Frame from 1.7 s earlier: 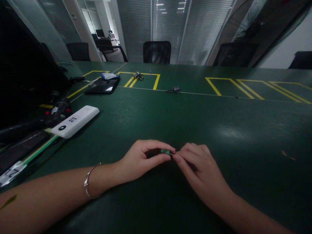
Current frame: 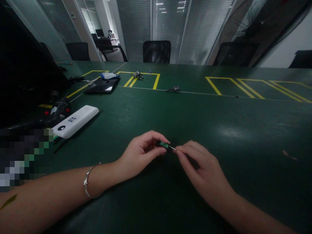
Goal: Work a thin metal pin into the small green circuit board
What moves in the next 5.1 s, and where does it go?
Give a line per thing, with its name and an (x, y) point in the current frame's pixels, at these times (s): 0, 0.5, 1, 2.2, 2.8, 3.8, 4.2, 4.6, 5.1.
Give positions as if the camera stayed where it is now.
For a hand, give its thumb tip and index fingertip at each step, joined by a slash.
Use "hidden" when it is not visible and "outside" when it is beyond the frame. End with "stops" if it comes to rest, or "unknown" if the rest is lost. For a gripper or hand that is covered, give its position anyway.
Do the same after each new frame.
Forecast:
small green circuit board: (164, 145) (167, 150) (168, 151) (172, 160) (167, 162) (171, 156) (170, 156) (172, 157) (174, 157)
thin metal pin tool with dark handle: (174, 149) (173, 151) (174, 152) (178, 149) (172, 156) (185, 155) (181, 153) (184, 154) (185, 156)
left hand: (165, 151)/(168, 142) (166, 153)/(170, 146) (168, 156)/(170, 148) (173, 172)/(171, 159) (177, 184)/(167, 158) (168, 168)/(172, 151) (169, 167)/(173, 152) (170, 167)/(174, 151) (169, 167)/(174, 150)
right hand: (179, 153)/(173, 155) (179, 154)/(174, 157) (179, 155)/(173, 159) (180, 157)/(173, 153) (179, 166)/(171, 161) (176, 154)/(172, 151) (173, 161)/(171, 156) (177, 162)/(167, 154) (178, 162)/(170, 152)

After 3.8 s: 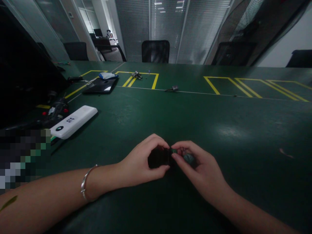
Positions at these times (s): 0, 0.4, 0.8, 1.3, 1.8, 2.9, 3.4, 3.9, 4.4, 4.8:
small green circuit board: (170, 156) (169, 156) (171, 157) (173, 157) (170, 156) (167, 153) (168, 154) (167, 154) (166, 155) (168, 147)
thin metal pin tool with dark handle: (184, 155) (180, 153) (183, 155) (184, 156) (182, 153) (183, 151) (179, 156) (177, 158) (177, 156) (178, 152)
left hand: (168, 168)/(171, 151) (168, 167)/(172, 153) (169, 168)/(173, 151) (168, 168)/(173, 150) (167, 166)/(172, 149) (168, 159)/(171, 151) (172, 164)/(170, 151) (173, 166)/(170, 151) (170, 161)/(171, 154) (167, 150)/(172, 145)
right hand: (175, 155)/(171, 151) (172, 161)/(170, 156) (176, 163)/(166, 155) (177, 162)/(169, 153) (175, 161)/(170, 153) (176, 158)/(172, 152) (176, 164)/(170, 156) (176, 165)/(171, 158) (175, 165)/(169, 156) (180, 158)/(175, 157)

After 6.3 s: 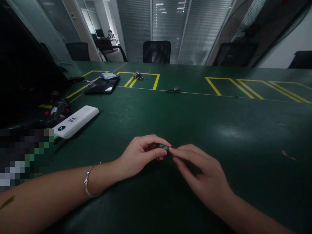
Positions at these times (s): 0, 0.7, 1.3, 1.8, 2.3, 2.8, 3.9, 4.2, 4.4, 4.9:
small green circuit board: (164, 148) (169, 145) (162, 144) (165, 147) (167, 148) hidden (166, 157) stops
thin metal pin tool with dark handle: (173, 155) (172, 154) (172, 154) (174, 153) (174, 152) (175, 151) (173, 146) (172, 150) (172, 152) (171, 157)
left hand: (167, 153)/(172, 147) (167, 150)/(170, 137) (168, 154)/(164, 141) (166, 150)/(167, 144) (168, 152)/(166, 145) (168, 157)/(171, 156) (164, 167)/(164, 154) (161, 164)/(165, 147) (163, 165)/(165, 153) (160, 163)/(167, 155)
right hand: (177, 159)/(166, 150) (177, 162)/(166, 153) (177, 161)/(167, 153) (178, 159)/(167, 151) (179, 159)/(168, 150) (180, 158)/(171, 148) (176, 157)/(167, 142) (175, 163)/(166, 141) (175, 164)/(164, 146) (176, 166)/(162, 150)

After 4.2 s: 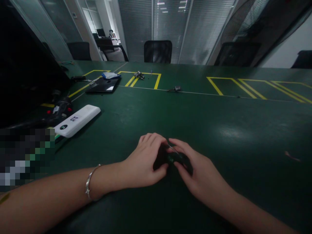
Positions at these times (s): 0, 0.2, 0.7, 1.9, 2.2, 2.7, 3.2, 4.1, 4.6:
small green circuit board: (171, 159) (171, 159) (171, 160) (173, 155) (173, 155) (172, 155) (173, 155) (172, 155) (166, 144)
thin metal pin tool with dark handle: (175, 151) (175, 153) (175, 158) (182, 157) (182, 155) (183, 155) (182, 156) (189, 153) (182, 151)
left hand: (164, 165)/(168, 148) (166, 166)/(169, 154) (164, 164)/(170, 156) (176, 169)/(179, 151) (176, 169)/(175, 149) (176, 170)/(173, 152) (176, 169)/(176, 150) (172, 160)/(177, 151) (168, 149)/(175, 139)
right hand: (179, 163)/(170, 142) (179, 165)/(167, 146) (180, 167)/(165, 150) (180, 162)/(174, 145) (180, 161)/(175, 145) (179, 161)/(176, 144) (179, 161)/(174, 146) (182, 159)/(178, 147) (184, 159)/(176, 144)

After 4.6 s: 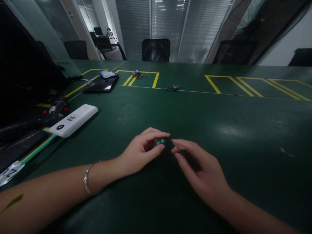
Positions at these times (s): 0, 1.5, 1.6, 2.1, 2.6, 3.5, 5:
small green circuit board: (161, 142) (163, 147) (163, 146) (163, 148) (162, 142) (165, 144) (165, 142)
thin metal pin tool with dark handle: (177, 148) (175, 154) (174, 154) (175, 152) (175, 151) (175, 149) (174, 147)
left hand: (164, 147)/(171, 137) (166, 152)/(169, 145) (166, 152)/(169, 145) (167, 152)/(170, 145) (166, 148)/(168, 139) (166, 149)/(168, 140) (163, 145)/(165, 140)
right hand: (179, 156)/(171, 142) (180, 157)/(166, 146) (181, 158)/(166, 147) (180, 158)/(166, 148) (180, 157)/(168, 146) (179, 158)/(170, 146) (179, 156)/(174, 154)

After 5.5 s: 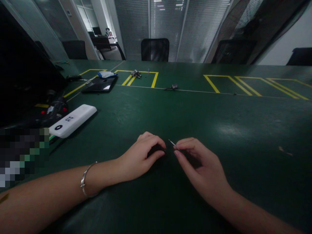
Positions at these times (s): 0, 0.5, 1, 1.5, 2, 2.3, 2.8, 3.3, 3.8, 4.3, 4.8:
small green circuit board: (164, 145) (166, 148) (162, 154) (163, 150) (166, 148) (169, 149) (169, 153) (168, 153) (168, 155) (167, 154) (166, 152)
thin metal pin tool with dark handle: (174, 145) (174, 144) (172, 147) (173, 147) (175, 149) (179, 150) (179, 154) (178, 155) stops
left hand: (164, 153)/(167, 150) (163, 152)/(171, 146) (165, 164)/(164, 147) (162, 159)/(166, 144) (163, 156)/(170, 135) (165, 162)/(173, 142) (168, 164)/(175, 144) (169, 163)/(176, 145) (169, 166)/(178, 144) (167, 161)/(175, 149) (163, 158)/(173, 148)
right hand: (178, 153)/(176, 151) (178, 152)/(176, 150) (174, 157)/(166, 145) (174, 158)/(165, 144) (173, 156)/(168, 143) (174, 155)/(170, 140) (174, 158)/(168, 143) (175, 159)/(168, 146) (174, 160)/(167, 148) (172, 161)/(167, 149) (175, 158)/(169, 147)

